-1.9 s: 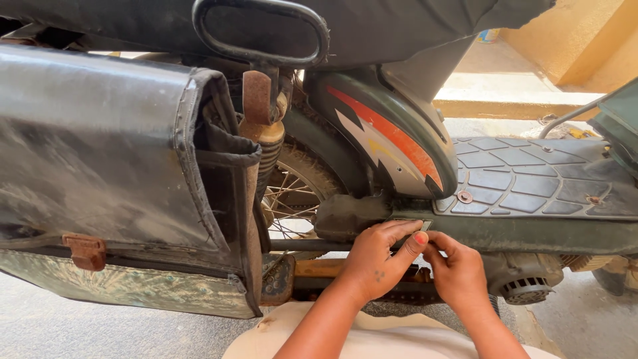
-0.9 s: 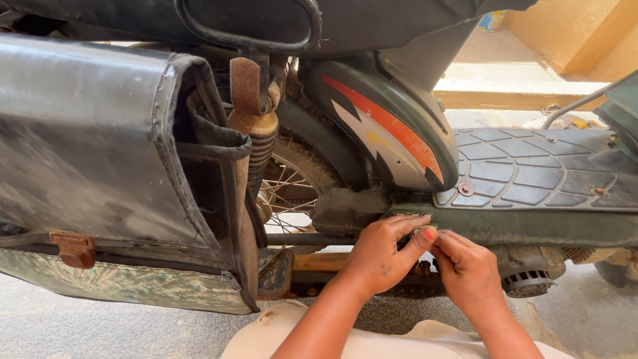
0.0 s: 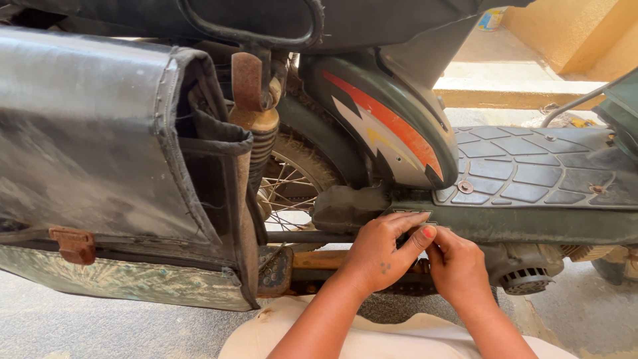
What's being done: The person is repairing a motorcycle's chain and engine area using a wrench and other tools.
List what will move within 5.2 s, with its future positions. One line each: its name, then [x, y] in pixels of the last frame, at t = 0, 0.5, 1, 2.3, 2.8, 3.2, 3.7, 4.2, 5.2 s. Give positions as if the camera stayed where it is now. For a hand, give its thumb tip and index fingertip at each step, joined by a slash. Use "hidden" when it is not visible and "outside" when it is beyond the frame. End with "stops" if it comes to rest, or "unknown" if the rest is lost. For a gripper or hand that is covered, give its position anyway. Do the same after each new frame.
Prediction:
left hand: [434, 231]/[425, 215] [437, 229]/[426, 208] [453, 234]/[441, 223] [448, 259]/[439, 236] [443, 253]/[436, 229] [433, 232]/[424, 211] [442, 238]/[430, 217] [444, 240]/[431, 220] [459, 249]/[444, 228]
right hand: [427, 240]/[425, 231] [418, 239]/[417, 233] [421, 239]/[419, 243] [416, 249]/[412, 233] [416, 246]/[413, 235] [430, 238]/[429, 229] [433, 242]/[433, 231] [436, 243]/[437, 237] [432, 249]/[428, 242]

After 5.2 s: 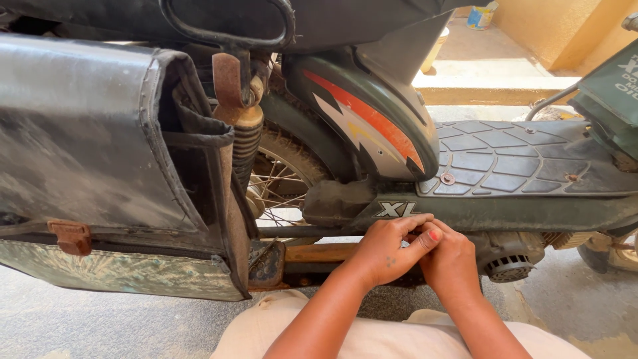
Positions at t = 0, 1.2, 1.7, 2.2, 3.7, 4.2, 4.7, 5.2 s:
left hand: [440, 236]/[429, 218] [418, 219]/[414, 203] [428, 230]/[417, 207] [423, 230]/[417, 221] [434, 229]/[425, 220] [417, 214]/[416, 207] [418, 214]/[417, 204] [431, 227]/[425, 213]

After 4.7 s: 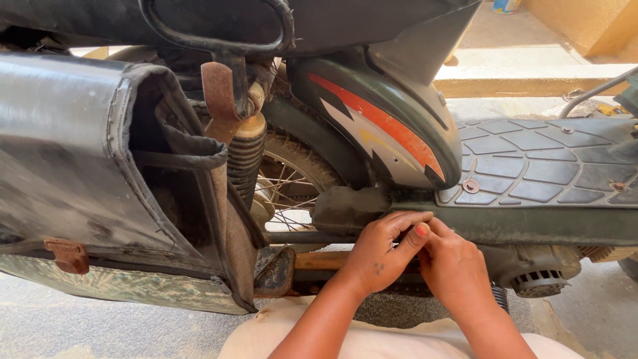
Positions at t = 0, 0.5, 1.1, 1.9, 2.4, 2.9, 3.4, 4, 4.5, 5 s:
left hand: [428, 228]/[428, 214] [443, 242]/[437, 224] [435, 234]/[436, 222] [447, 241]/[443, 224] [451, 250]/[438, 225] [432, 230]/[430, 215] [422, 233]/[421, 214] [424, 234]/[422, 215] [429, 240]/[424, 219] [433, 238]/[427, 213]
right hand: [426, 249]/[421, 238] [422, 255]/[419, 246] [430, 248]/[428, 243] [432, 246]/[432, 239] [433, 248]/[430, 242] [426, 241]/[427, 237] [419, 244]/[422, 242] [418, 246]/[417, 238] [430, 245]/[426, 240] [434, 239]/[434, 237]

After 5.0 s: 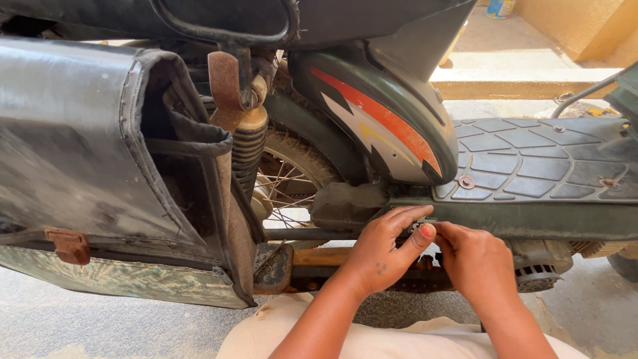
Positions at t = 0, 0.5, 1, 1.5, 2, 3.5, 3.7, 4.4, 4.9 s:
thin metal wrench: [419, 225] hidden hidden hidden hidden hidden [429, 240] [407, 244] [423, 237]
left hand: [436, 230]/[429, 208] [445, 228]/[438, 209] [450, 233]/[439, 219] [429, 223]/[427, 211] [435, 220]/[433, 208] [447, 241]/[439, 221] [430, 219]/[426, 207] [398, 219]/[401, 210] [423, 227]/[421, 218]
right hand: [435, 234]/[434, 232] [435, 237]/[429, 231] [429, 249]/[431, 250] [431, 232]/[429, 225] [438, 232]/[436, 223] [432, 263]/[433, 262] [441, 239]/[446, 237] [420, 242]/[422, 237] [429, 244]/[428, 233]

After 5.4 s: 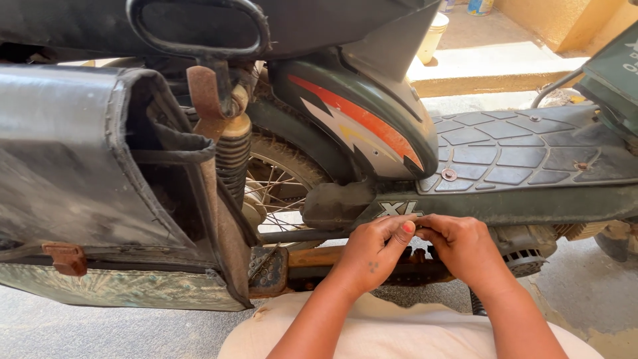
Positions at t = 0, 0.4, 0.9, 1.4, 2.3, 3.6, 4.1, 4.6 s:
thin metal wrench: [418, 229] [427, 243] [424, 250] [420, 246] [409, 251] [395, 249] [398, 252] [387, 255]
left hand: [414, 224]/[412, 217] [416, 225]/[417, 219] [421, 219]/[420, 214] [419, 217]/[418, 213] [404, 240]/[401, 224] [372, 259]/[374, 256] [373, 256]/[377, 252] [369, 255]/[369, 252]
right hand: [422, 231]/[418, 219] [449, 244]/[443, 236] [449, 258]/[434, 248] [445, 253]/[431, 245] [431, 252]/[424, 247] [423, 247]/[427, 246] [426, 252]/[426, 252] [416, 273]/[412, 267]

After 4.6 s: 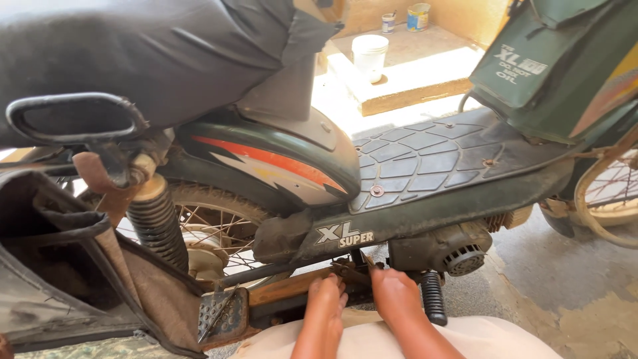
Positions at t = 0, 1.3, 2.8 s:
right hand: [381, 286]/[378, 281] [375, 293]/[375, 285] [383, 282]/[391, 281]

